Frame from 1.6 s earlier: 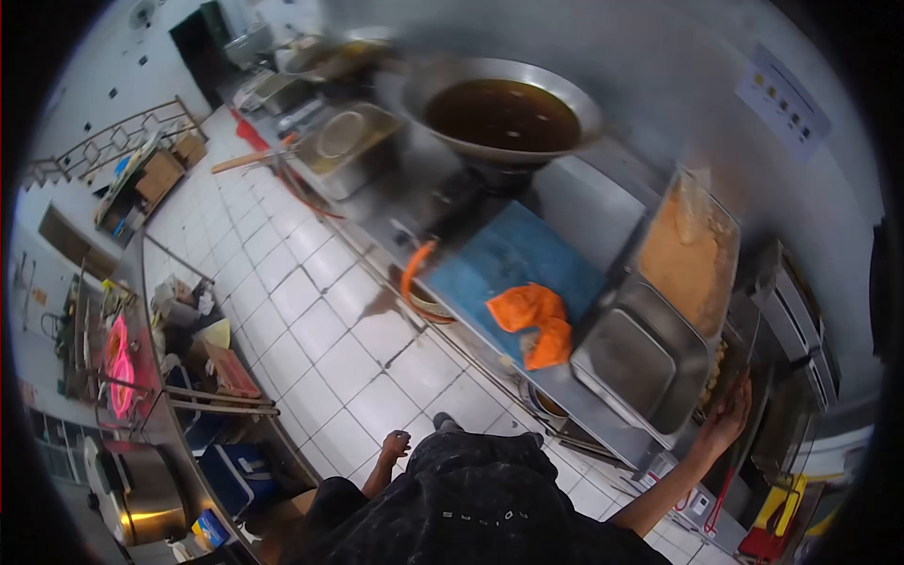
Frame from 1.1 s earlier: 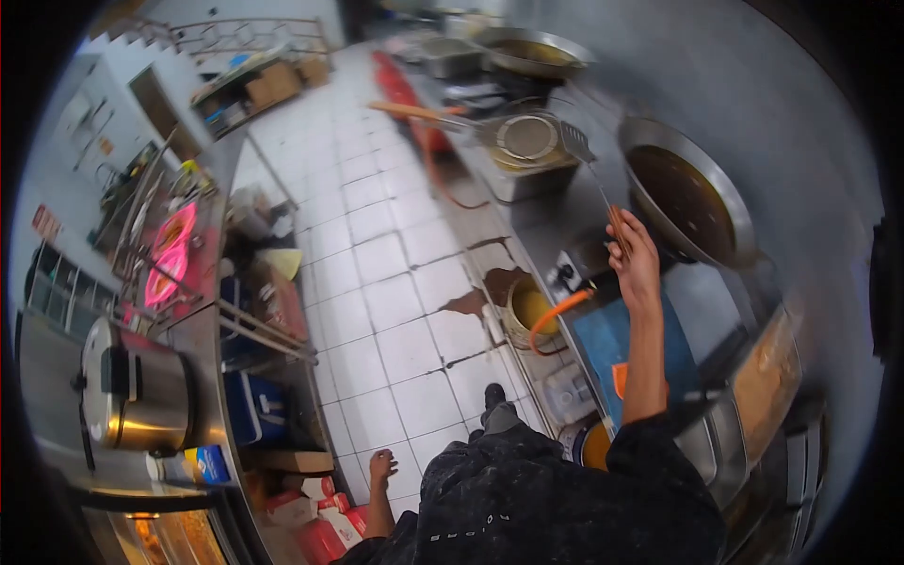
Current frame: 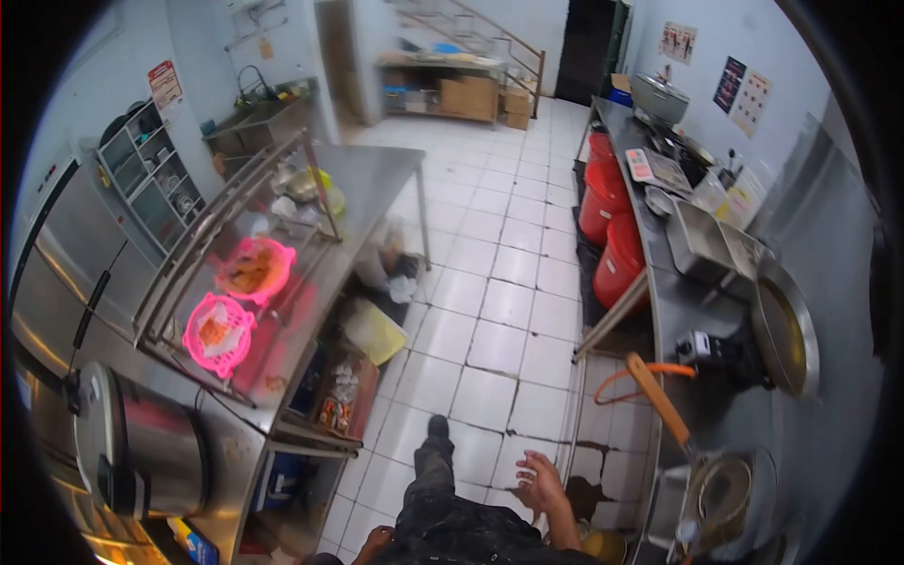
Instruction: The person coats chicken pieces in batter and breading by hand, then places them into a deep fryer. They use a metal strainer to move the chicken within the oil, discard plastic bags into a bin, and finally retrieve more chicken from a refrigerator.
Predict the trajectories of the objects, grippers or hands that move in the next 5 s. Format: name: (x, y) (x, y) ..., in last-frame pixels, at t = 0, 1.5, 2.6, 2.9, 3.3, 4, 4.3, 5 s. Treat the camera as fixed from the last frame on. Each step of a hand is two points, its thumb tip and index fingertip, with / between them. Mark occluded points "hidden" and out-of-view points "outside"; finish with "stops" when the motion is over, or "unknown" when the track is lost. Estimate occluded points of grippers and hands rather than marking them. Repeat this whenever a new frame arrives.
left hand: (394, 529)/(395, 529) (457, 111)/(455, 112) (418, 119)/(417, 120) (415, 85)/(413, 88) (412, 88)/(411, 91) (391, 57)/(390, 57) (391, 53)/(388, 54) (386, 63)/(382, 67)
right hand: (531, 458)/(528, 453) (525, 186)/(526, 191) (466, 100)/(467, 103) (476, 102)/(477, 102) (443, 74)/(443, 77) (421, 40)/(421, 40) (415, 50)/(415, 50) (424, 53)/(425, 53)

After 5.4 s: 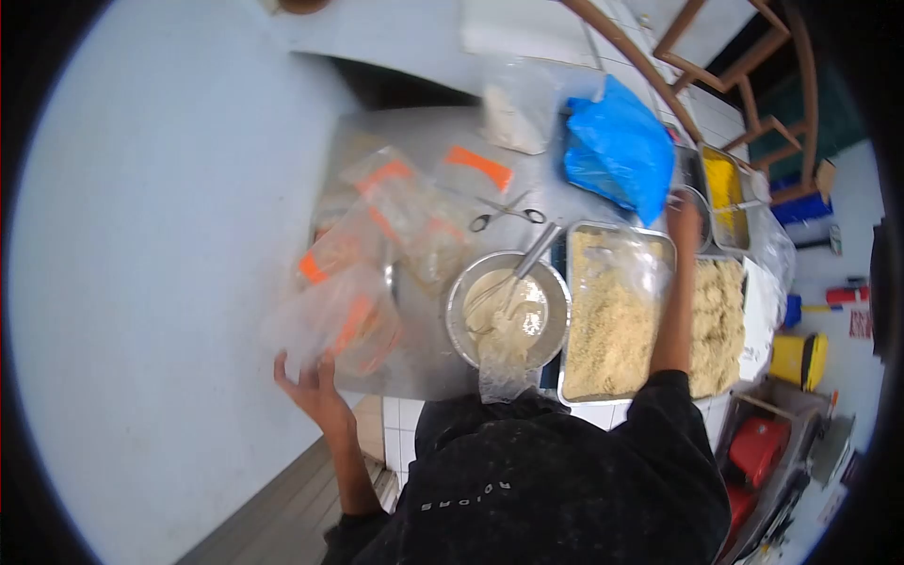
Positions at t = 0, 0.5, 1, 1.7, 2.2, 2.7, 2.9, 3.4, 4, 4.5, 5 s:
bunch of clear plastic bags with orange print: (343, 314) (397, 204) (399, 213) (405, 196) (439, 194) (408, 173) (373, 186) (351, 267) (736, 507) (782, 474) (814, 422)
left hand: (327, 358)/(287, 350) (373, 217)/(337, 189) (384, 222)/(358, 213) (360, 177)/(358, 182) (426, 165)/(424, 163) (420, 166)/(379, 135) (375, 171)/(338, 137) (302, 276)/(287, 242) (731, 496)/(744, 469) (791, 473)/(796, 460) (825, 413)/(825, 406)
right hand: (667, 204)/(673, 191) (547, 177)/(549, 161) (433, 165)/(452, 158) (472, 178)/(501, 150) (472, 161)/(490, 153) (403, 119)/(426, 95) (370, 110)/(368, 99) (276, 324)/(297, 266) outside/(722, 544) (786, 520)/(795, 511) (677, 502)/(669, 503)

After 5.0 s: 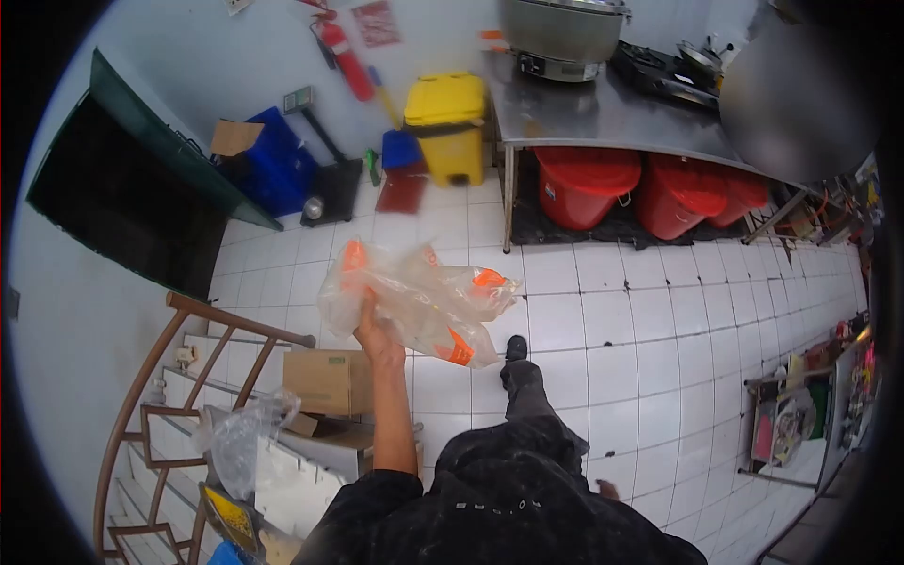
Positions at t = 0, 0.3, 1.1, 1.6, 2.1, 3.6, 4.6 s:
bunch of clear plastic bags with orange print: (412, 299) (385, 190) (366, 105) (382, 120) (431, 83) (453, 80) hidden
left hand: (369, 293)/(365, 280) (343, 193)/(345, 192) (341, 109)/(347, 108) (363, 124)/(368, 127) (424, 79)/(419, 83) (424, 80)/(432, 82) (559, 269)/(554, 270)
right hand: (595, 479)/(595, 483) (584, 304)/(592, 301) (532, 140)/(533, 153) (543, 149)/(545, 167) (536, 150)/(539, 169) (528, 135)/(532, 145) (594, 422)/(591, 424)

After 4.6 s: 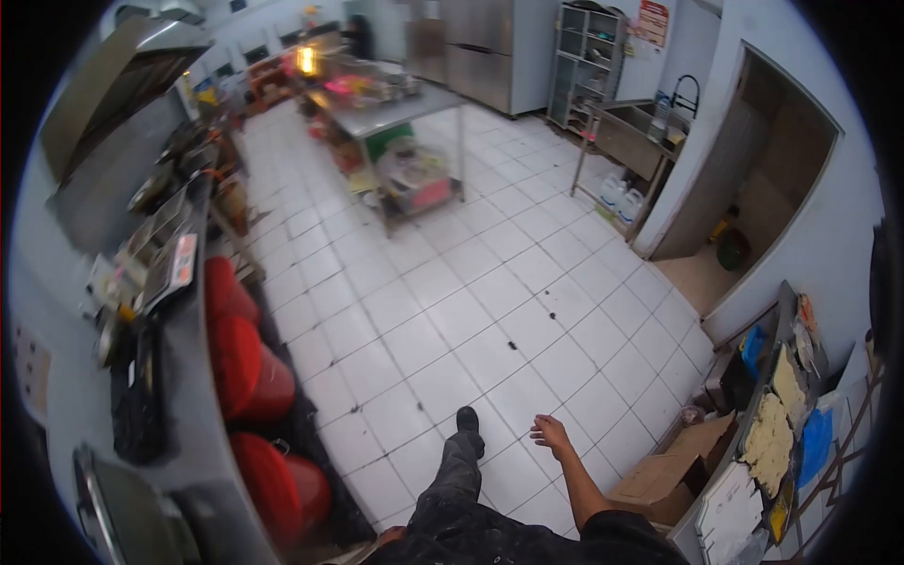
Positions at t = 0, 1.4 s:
left hand: (405, 517)/(407, 520) (560, 53)/(563, 52)
right hand: (537, 421)/(536, 419) (572, 170)/(574, 176)

